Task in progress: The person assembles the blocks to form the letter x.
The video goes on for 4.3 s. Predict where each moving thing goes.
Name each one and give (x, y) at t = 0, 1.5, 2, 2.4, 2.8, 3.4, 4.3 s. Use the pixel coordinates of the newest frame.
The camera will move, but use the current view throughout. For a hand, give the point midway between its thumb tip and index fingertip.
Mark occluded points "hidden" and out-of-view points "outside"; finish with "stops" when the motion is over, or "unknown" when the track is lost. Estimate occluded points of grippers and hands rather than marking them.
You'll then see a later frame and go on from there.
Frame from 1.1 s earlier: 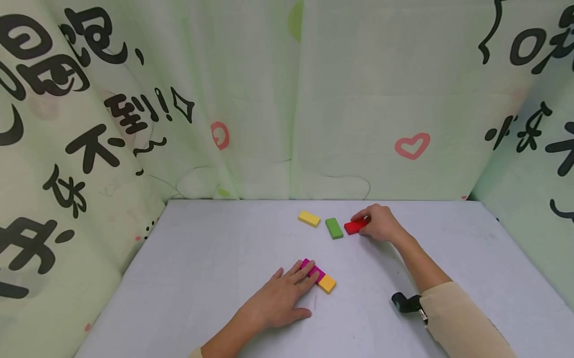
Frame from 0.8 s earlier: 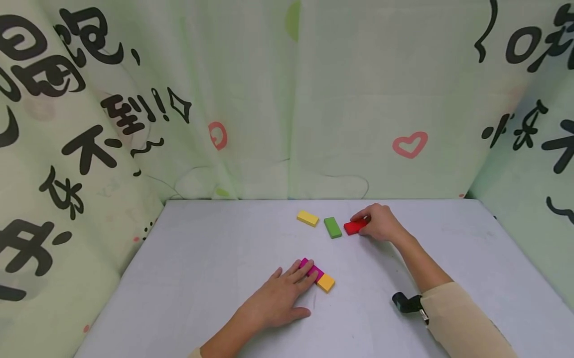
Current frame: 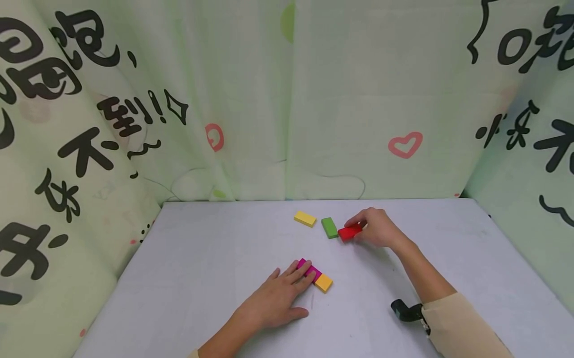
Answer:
red rectangular block: (350, 232) (341, 248) (339, 256) (338, 260) (339, 261) (339, 263) (337, 268)
right hand: (356, 230) (348, 246) (346, 253) (343, 257) (345, 258) (344, 260) (342, 265)

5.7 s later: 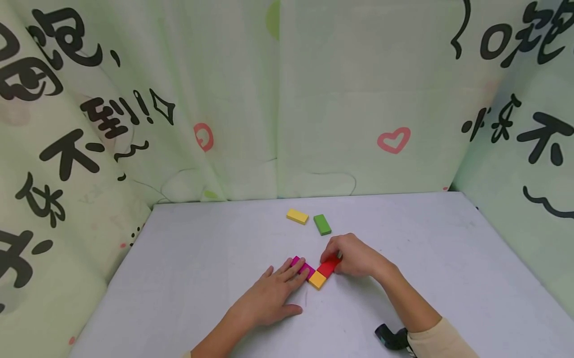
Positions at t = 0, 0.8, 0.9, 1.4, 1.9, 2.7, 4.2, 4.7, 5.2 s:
right hand: (333, 265) (333, 266) (333, 266) (333, 266) (333, 266) (333, 267) (333, 281) (333, 290) (334, 291)

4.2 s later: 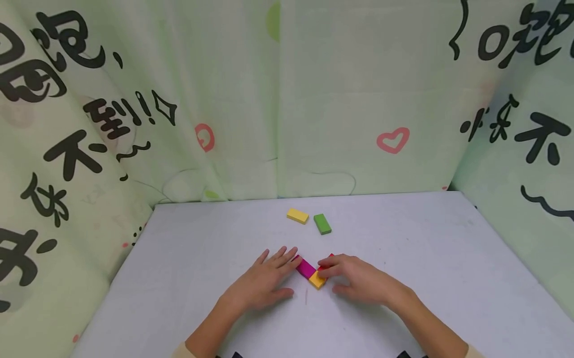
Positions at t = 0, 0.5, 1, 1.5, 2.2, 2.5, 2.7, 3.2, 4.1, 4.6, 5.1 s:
left hand: (305, 272) (302, 266) (300, 257) (298, 248) (296, 226) (295, 219) (296, 216) (299, 211) (305, 215) stops

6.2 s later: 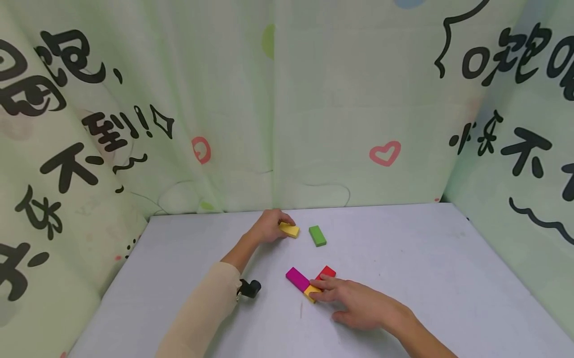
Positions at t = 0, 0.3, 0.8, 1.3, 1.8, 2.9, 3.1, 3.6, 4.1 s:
yellow rectangular block: (289, 230) (286, 232) (284, 236) (284, 240) (281, 243) (279, 270) (280, 276) (281, 286) (283, 295)
left hand: (299, 230) (297, 232) (295, 236) (295, 240) (292, 244) (290, 271) (291, 276) (292, 286) (293, 294)

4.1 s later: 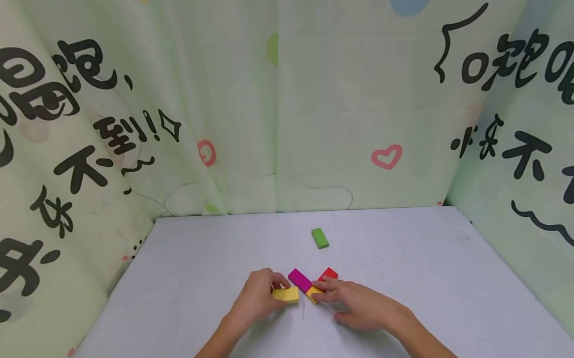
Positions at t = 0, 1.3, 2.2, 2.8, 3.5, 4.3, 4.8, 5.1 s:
yellow rectangular block: (285, 295) (291, 304) (295, 304) (298, 304) (297, 307) stops
left hand: (296, 295) (301, 304) (305, 304) (307, 306) stops

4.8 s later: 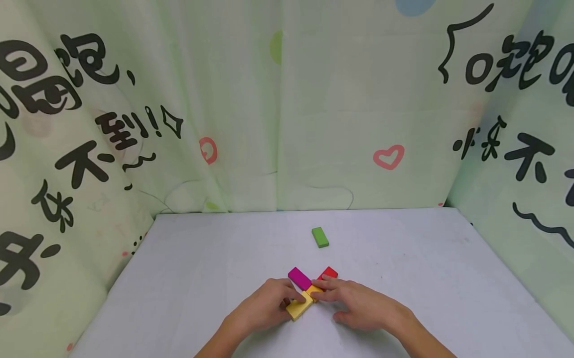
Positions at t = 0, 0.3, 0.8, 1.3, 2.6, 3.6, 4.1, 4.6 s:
left hand: (307, 306) (308, 308) (309, 310) (309, 310) (309, 308) (309, 296) stops
right hand: (330, 302) (330, 301) (330, 302) (330, 301) (329, 302) (330, 299) (335, 292) (337, 290)

